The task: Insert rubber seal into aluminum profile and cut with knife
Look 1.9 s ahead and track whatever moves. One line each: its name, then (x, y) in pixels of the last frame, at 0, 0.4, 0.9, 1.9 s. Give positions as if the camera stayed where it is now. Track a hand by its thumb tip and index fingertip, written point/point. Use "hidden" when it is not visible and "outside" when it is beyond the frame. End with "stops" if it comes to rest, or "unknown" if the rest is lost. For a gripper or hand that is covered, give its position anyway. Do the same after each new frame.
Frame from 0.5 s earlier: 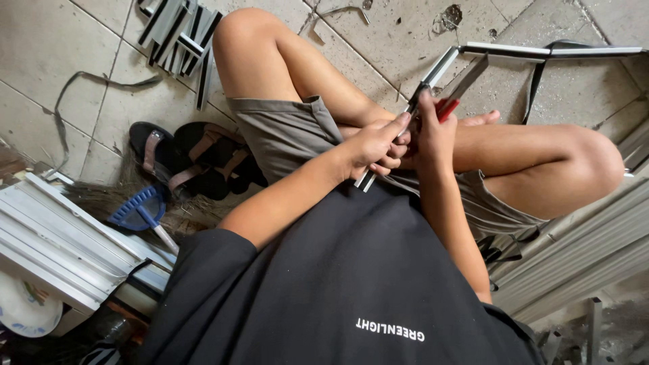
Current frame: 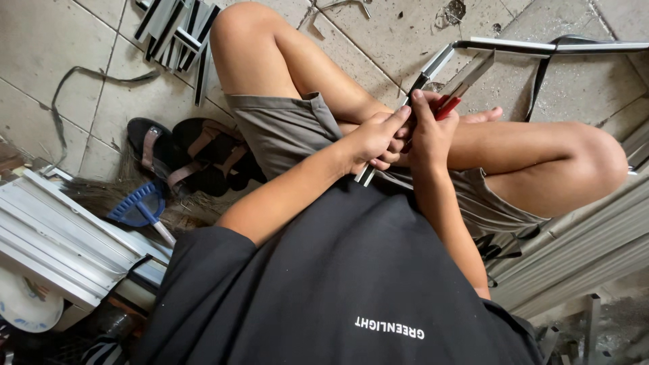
red-handled knife: (461, 87) (458, 86) (463, 106) (413, 132)
aluminum profile pieces joined by black rubber seal: (456, 46) (454, 44) (478, 53) (536, 55)
left hand: (410, 104)/(405, 132) (407, 103)/(402, 131) (393, 106)/(395, 117) (406, 117)/(400, 136)
right hand: (418, 91)/(418, 95) (418, 91)/(415, 94) (417, 102)/(411, 105) (415, 136)/(411, 134)

